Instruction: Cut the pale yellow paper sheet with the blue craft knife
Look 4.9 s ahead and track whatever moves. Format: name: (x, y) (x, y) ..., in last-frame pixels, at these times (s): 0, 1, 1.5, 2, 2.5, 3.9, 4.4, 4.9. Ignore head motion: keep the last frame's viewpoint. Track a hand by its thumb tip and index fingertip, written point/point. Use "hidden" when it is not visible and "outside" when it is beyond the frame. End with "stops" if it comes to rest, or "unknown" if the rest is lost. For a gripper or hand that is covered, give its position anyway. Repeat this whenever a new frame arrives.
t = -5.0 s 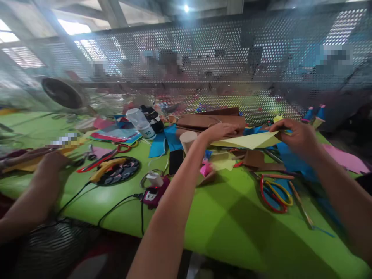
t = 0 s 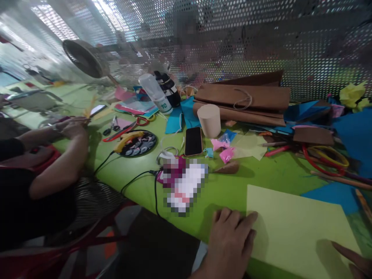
pale yellow paper sheet: (299, 232) (300, 230) (304, 231) (303, 234) (302, 239) (313, 259) (272, 247) (287, 250)
left hand: (249, 230)/(257, 215) (248, 228)/(258, 215) (247, 227)/(256, 214) (249, 240)/(280, 239) outside/(299, 268) (238, 278)/(255, 253) outside/(282, 253) outside/(293, 259)

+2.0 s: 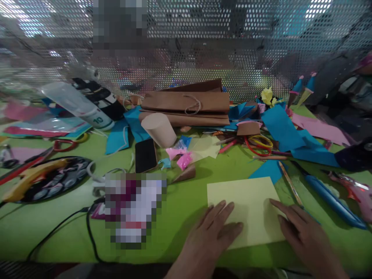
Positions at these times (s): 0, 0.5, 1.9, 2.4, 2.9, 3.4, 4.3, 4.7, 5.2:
pale yellow paper sheet: (245, 211) (245, 215) (251, 229) (223, 235) (233, 232) stops
small blue paper scrap: (267, 171) (267, 171) (267, 171) (267, 171) (267, 171) (267, 171) (267, 171) (270, 178) (273, 176)
left hand: (215, 236)/(238, 222) (237, 273)/(251, 240) outside/(218, 247) (233, 272)/(239, 235) outside/(248, 234) outside/(244, 240) (229, 265)/(232, 223) (217, 253)/(232, 223) (220, 252)/(234, 222)
right hand: (280, 217)/(270, 201) (281, 216)/(272, 201) (289, 269)/(287, 240) (271, 249)/(262, 227) (264, 205)/(260, 183) (268, 206)/(265, 183) (269, 206)/(263, 185) (286, 188)/(274, 171) (274, 183)/(265, 179)

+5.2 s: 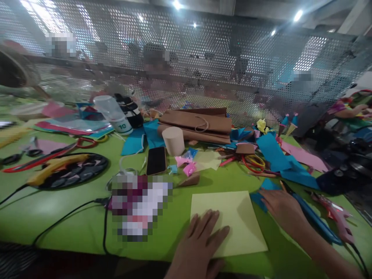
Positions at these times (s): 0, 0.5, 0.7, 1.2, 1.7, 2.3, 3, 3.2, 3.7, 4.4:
pale yellow paper sheet: (227, 222) (227, 222) (227, 222) (227, 222) (233, 224) (239, 219) stops
blue craft knife: (314, 217) (314, 217) (314, 217) (314, 217) (340, 226) (343, 269) (328, 278) (325, 278) (327, 277) (313, 278)
small blue paper scrap: (265, 192) (226, 148) (223, 155) stops
left hand: (213, 261)/(228, 229) (216, 263)/(233, 230) (215, 258)/(232, 229) (226, 259)/(245, 232) (239, 248)/(243, 219) (242, 242)/(244, 212) (252, 240)/(256, 215) unknown
right hand: (265, 198)/(258, 194) (236, 149)/(225, 141) (246, 161)/(238, 150) (312, 214)/(305, 204) (333, 233)/(327, 210) outside/(320, 246) outside/(306, 257) outside/(305, 258) outside/(303, 257) outside/(289, 258)

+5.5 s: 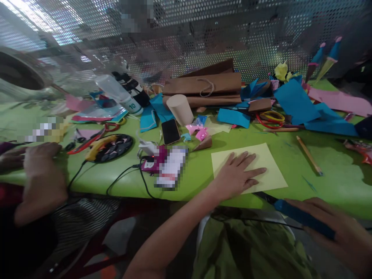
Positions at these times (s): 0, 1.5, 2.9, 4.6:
pale yellow paper sheet: (249, 170) (253, 167) (249, 169) (238, 132)
blue craft knife: (299, 215) (265, 215) (309, 120) hidden
left hand: (258, 182)/(265, 169) (253, 182)/(259, 166) (240, 167)/(235, 152) (227, 132)/(225, 129)
right hand: (303, 224)/(286, 201) (272, 222)/(256, 202) (302, 122)/(302, 114) unknown

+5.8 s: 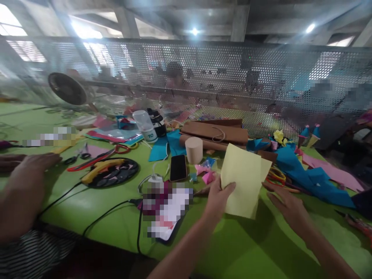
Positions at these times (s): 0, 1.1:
pale yellow paper sheet: (243, 180) (259, 207)
left hand: (239, 183)/(234, 176) (241, 197)/(241, 186)
right hand: (268, 194)/(262, 184) (280, 191)/(277, 183)

